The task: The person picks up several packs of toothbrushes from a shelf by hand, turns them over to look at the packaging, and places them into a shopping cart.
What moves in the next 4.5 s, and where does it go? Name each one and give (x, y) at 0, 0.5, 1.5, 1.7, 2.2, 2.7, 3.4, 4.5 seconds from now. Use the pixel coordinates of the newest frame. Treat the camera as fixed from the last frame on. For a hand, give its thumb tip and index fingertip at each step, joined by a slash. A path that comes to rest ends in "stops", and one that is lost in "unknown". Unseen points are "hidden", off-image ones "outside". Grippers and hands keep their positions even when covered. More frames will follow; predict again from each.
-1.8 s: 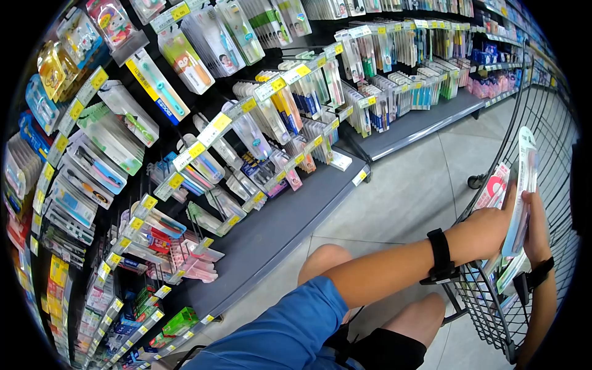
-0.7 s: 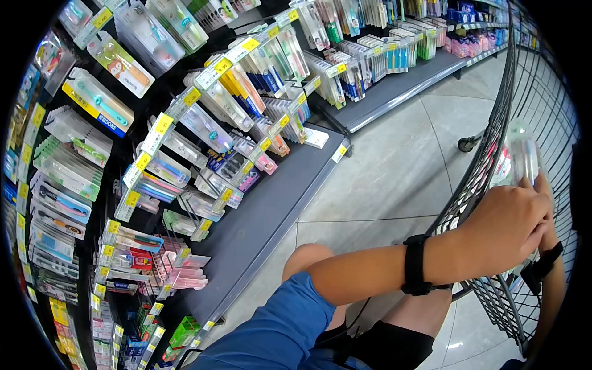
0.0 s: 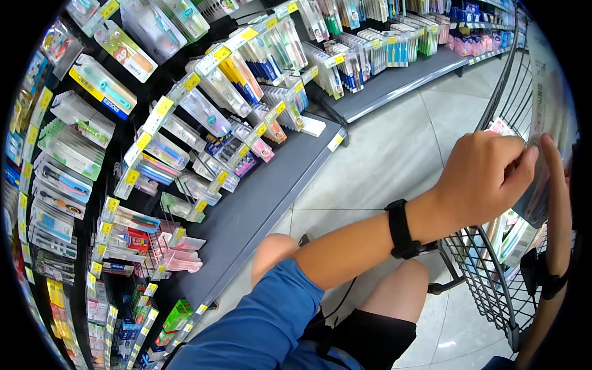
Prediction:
pink and blue toothbrush twin pack, white card: (546, 139) (544, 128) (523, 135) (524, 129) (524, 146) (516, 142) (522, 123) (142, 129)
left hand: (529, 156)/(505, 174) (532, 143)/(508, 171) (511, 180)/(471, 200) (502, 176)/(462, 197) (497, 171)/(463, 183) (501, 164)/(469, 182) (502, 183)/(467, 190) (189, 185)/(186, 126)
right hand: (545, 163)/(547, 129) (543, 163)/(544, 128) (541, 170)/(544, 131) (541, 162)/(539, 134) (561, 168)/(554, 150) (539, 124)/(528, 110) (539, 164)/(543, 122) (116, 158)/(126, 127)

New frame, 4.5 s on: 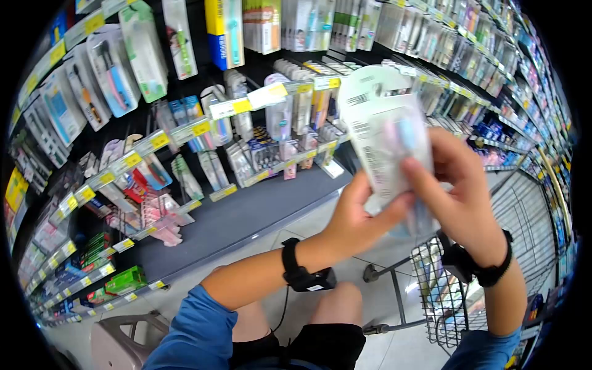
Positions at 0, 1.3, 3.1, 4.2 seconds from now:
pink and blue toothbrush twin pack, white card: (393, 148) (232, 214) (220, 171) (217, 173)
left hand: (407, 198)/(399, 162) (230, 212)/(231, 212) (223, 188)/(214, 182) (285, 207)/(299, 196)
right hand: (409, 165)/(406, 147) (240, 208)/(238, 198) (239, 183)/(236, 174) (289, 199)/(293, 186)

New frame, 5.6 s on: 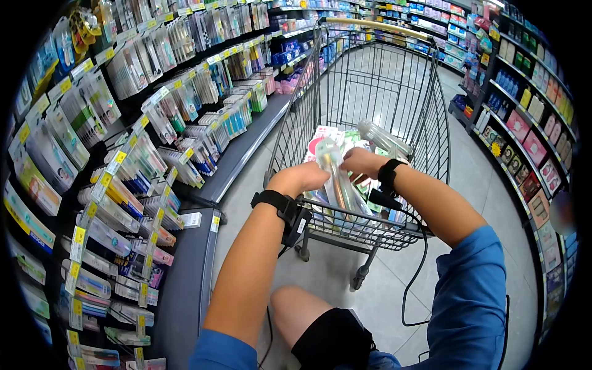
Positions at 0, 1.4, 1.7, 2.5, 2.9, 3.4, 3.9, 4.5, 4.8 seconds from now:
orange and green toothbrush twin pack, white card: (337, 180) (145, 287) (145, 318) (149, 333) (177, 330) (185, 323) (177, 326) (159, 325) (154, 325)
left hand: (329, 174)/(320, 172) (167, 288)/(167, 275) (163, 307)/(167, 287) (159, 329)/(167, 317) (173, 330)/(184, 322) (178, 323)/(193, 316) (182, 321)/(187, 322) (167, 332)/(169, 331) (162, 330)/(164, 330)
right hand: (338, 167)/(342, 168) (159, 284)/(159, 277) (176, 331)/(162, 322) (176, 342)/(163, 337) (190, 331)/(187, 326) (194, 323)/(190, 309) (187, 319)/(185, 319) (161, 316)/(160, 317) (155, 316)/(154, 317)

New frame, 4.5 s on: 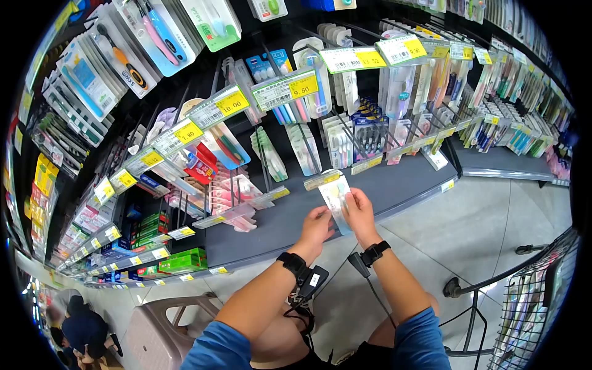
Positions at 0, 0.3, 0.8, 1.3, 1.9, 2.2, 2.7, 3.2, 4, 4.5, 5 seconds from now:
orange and green toothbrush twin pack, white card: (338, 201) (334, 195) (322, 192) (325, 188) (308, 165) (306, 160) stops
left hand: (331, 211)/(329, 209) (330, 205)/(327, 204) (332, 204)/(325, 199) (331, 200)/(323, 193) (320, 180)/(301, 165) (317, 184)/(303, 169) (399, 238)/(406, 231) unknown
right hand: (347, 194)/(341, 193) (343, 188)/(338, 186) (336, 188)/(331, 185) (337, 184)/(332, 183) (318, 160)/(315, 160) (317, 155)/(317, 152) (397, 213)/(394, 205) unknown

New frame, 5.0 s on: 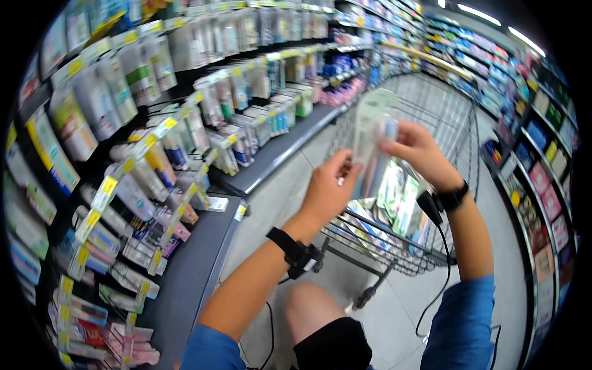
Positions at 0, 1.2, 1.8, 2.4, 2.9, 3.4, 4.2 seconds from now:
pink and blue toothbrush twin pack, white card: (374, 146) (199, 285) (166, 300) (161, 299) (158, 299) (139, 286) hidden
left hand: (358, 169)/(356, 162) (203, 288)/(204, 286) (156, 302)/(153, 299) (150, 301)/(152, 300) (150, 305)/(146, 301) (147, 293)/(132, 291) (212, 266)/(219, 262)
right hand: (384, 148)/(374, 134) (199, 277)/(195, 277) (164, 291)/(161, 290) (158, 290)/(155, 289) (157, 291)/(155, 291) (142, 282)/(142, 284) (200, 249)/(196, 253)

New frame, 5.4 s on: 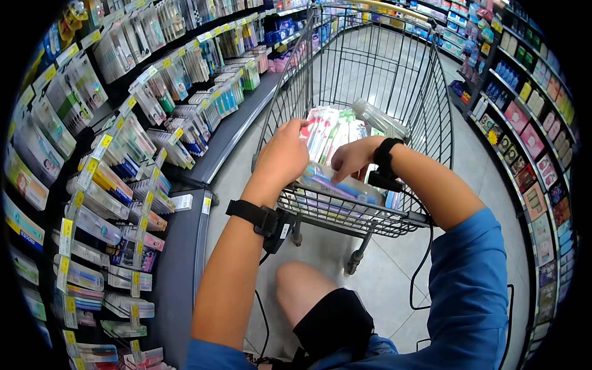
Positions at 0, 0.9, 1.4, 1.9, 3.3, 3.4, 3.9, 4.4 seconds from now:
blue and purple toothbrush twin pack: (340, 185) (302, 122) (300, 127) (347, 154) hidden hidden (371, 182) (371, 182)
green and pink toothbrush twin pack: hidden (320, 205) (320, 205) (320, 205) (343, 202) (340, 193) (334, 192) (334, 192)
left hand: (298, 140)/(301, 124) (295, 140)/(290, 141) (289, 151)/(284, 141) (281, 155)/(276, 128) (275, 156)/(283, 142) (277, 157)/(285, 141) (288, 160)/(292, 141) unknown
right hand: (334, 182)/(340, 178) (314, 123)/(306, 127) (310, 129)/(302, 130) (344, 144)/(343, 137) (351, 202)/(357, 196) (351, 191)/(356, 187) (379, 172)/(386, 163) (387, 165)/(384, 163)

